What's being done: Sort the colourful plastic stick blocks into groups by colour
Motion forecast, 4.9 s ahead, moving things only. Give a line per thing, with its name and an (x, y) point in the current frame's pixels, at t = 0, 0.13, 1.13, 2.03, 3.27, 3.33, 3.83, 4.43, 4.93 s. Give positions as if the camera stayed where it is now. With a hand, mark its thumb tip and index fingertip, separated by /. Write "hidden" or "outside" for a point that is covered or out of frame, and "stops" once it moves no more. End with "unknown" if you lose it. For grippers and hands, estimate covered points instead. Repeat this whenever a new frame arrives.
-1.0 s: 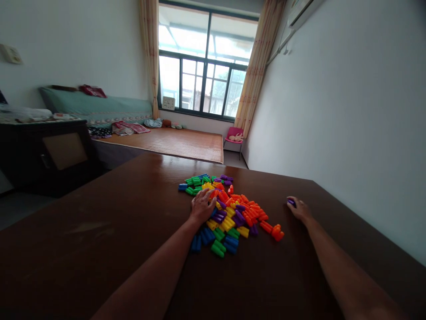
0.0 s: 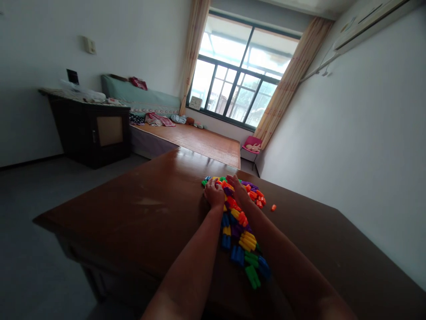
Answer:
pile of colourful stick blocks: (236, 218) (236, 218) (230, 196) (220, 200) (218, 203) (219, 203) (217, 202) (214, 211) (226, 216)
left hand: (217, 185)/(218, 179) (212, 183)/(214, 175) (248, 226)/(254, 224) (202, 182)/(200, 182) (204, 182)/(202, 182) (203, 182)/(202, 182) (203, 182)/(199, 179) (205, 184)/(203, 183) (212, 186)/(213, 192)
right hand: (236, 177)/(225, 174) (247, 175)/(234, 173) (287, 217)/(282, 213) (272, 214)/(268, 209) (256, 182)/(255, 183) (253, 184)/(252, 184) (242, 169)/(235, 172) (193, 179)/(192, 177) (230, 192)/(228, 190)

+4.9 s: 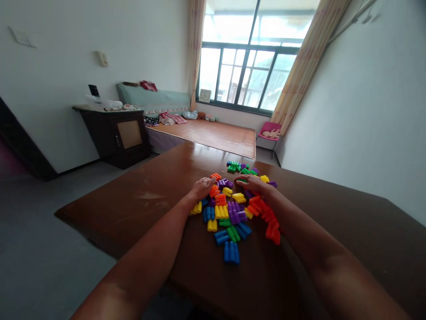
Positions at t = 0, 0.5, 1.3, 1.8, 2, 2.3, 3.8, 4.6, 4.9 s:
pile of colourful stick blocks: (234, 208) (249, 207) (266, 215) (263, 220) (263, 220) (263, 222) (262, 223) (260, 217) (258, 206)
left hand: (215, 177)/(218, 184) (227, 179)/(228, 184) (251, 171)/(250, 173) (238, 165)/(237, 169) unknown
right hand: (237, 183)/(235, 181) (316, 202)/(306, 200) (315, 203)/(303, 204) (315, 204)/(303, 205) (314, 204)/(304, 206) (314, 204)/(304, 206) (305, 198)/(293, 192) (328, 202)/(304, 199) (323, 201)/(300, 200)

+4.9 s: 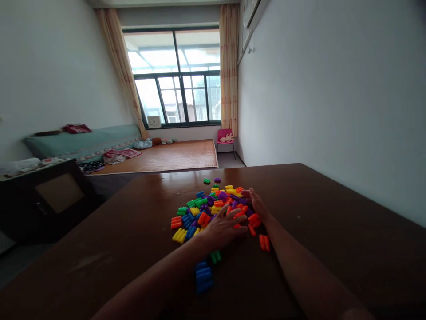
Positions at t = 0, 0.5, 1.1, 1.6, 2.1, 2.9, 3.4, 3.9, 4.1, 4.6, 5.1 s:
orange stick block: hidden hidden hidden hidden (246, 197) (260, 183) (260, 180) (260, 180) (254, 184) (248, 199) (248, 199)
yellow stick block: hidden hidden hidden hidden (240, 192) (240, 192) (240, 192) (240, 192) (240, 192) (248, 187) (254, 182)
left hand: (243, 239)/(251, 236) (227, 259)/(238, 247) (254, 252)/(260, 248) (214, 214)/(218, 211) (178, 200)/(180, 200) stops
right hand: (252, 189)/(242, 194) (248, 187)/(240, 190) (261, 186)/(253, 189) (252, 192)/(249, 192) (249, 196)/(248, 191) (266, 181)/(268, 182) (262, 184)/(262, 180) (261, 185)/(260, 181) (254, 186)/(256, 185) (250, 190)/(243, 188) (256, 186)/(253, 182)

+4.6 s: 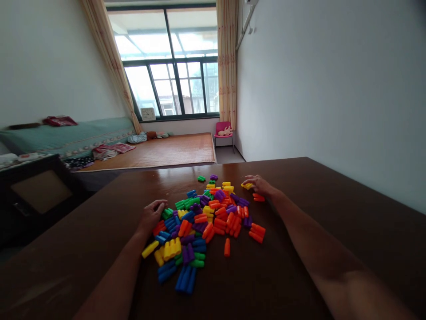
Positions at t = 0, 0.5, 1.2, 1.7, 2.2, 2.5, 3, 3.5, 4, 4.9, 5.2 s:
yellow stick block: (248, 186) (255, 180) (259, 182) stops
yellow stick block: (228, 188) (228, 188) (228, 188) (250, 183) (248, 183) (252, 181) stops
yellow stick block: (226, 184) (226, 184) (226, 184) (226, 184) (226, 184) (226, 184) (229, 189) (241, 177) (251, 178) stops
right hand: (251, 189)/(243, 186) (257, 184)/(254, 180) (235, 187)/(235, 188) (251, 179)/(253, 182) (252, 185)/(249, 183) (254, 180)/(251, 177) (233, 188)/(230, 187) (243, 180)/(243, 177) (254, 178)/(254, 178) (259, 178)/(259, 176) (223, 198)/(219, 194)

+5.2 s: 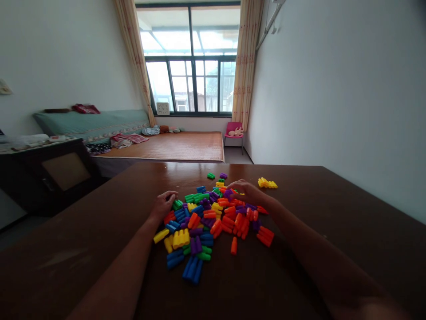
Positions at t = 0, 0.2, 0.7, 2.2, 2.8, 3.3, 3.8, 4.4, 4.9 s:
yellow stick block: (217, 207) (217, 207) (213, 212) (272, 182) (268, 184) (258, 191) stops
right hand: (232, 197)/(228, 192) (221, 212)/(218, 207) (215, 221)/(212, 211) (275, 185)/(272, 178) (267, 187)/(267, 183) (267, 187)/(266, 186) (259, 182)/(259, 176) (270, 184)/(261, 179) (265, 183)/(261, 180)

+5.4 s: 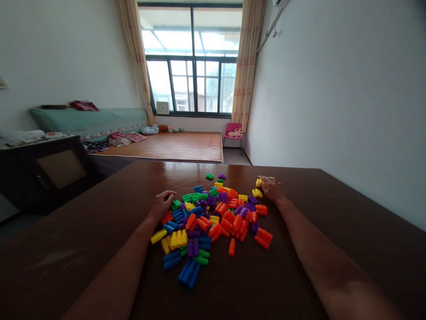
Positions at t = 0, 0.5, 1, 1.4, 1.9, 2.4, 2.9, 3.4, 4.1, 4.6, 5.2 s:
yellow stick block: hidden hidden hidden hidden hidden hidden hidden (225, 191) (228, 190) (266, 188) (264, 189)
right hand: (262, 183)/(259, 177) (264, 182)/(263, 176) (263, 187)/(261, 178) (266, 184)/(265, 175) (272, 188)/(269, 183) (263, 197)/(260, 195) (239, 190)/(236, 187) (231, 197)/(230, 201) (231, 191)/(229, 187) (266, 185)/(270, 186) (264, 188)/(269, 190)

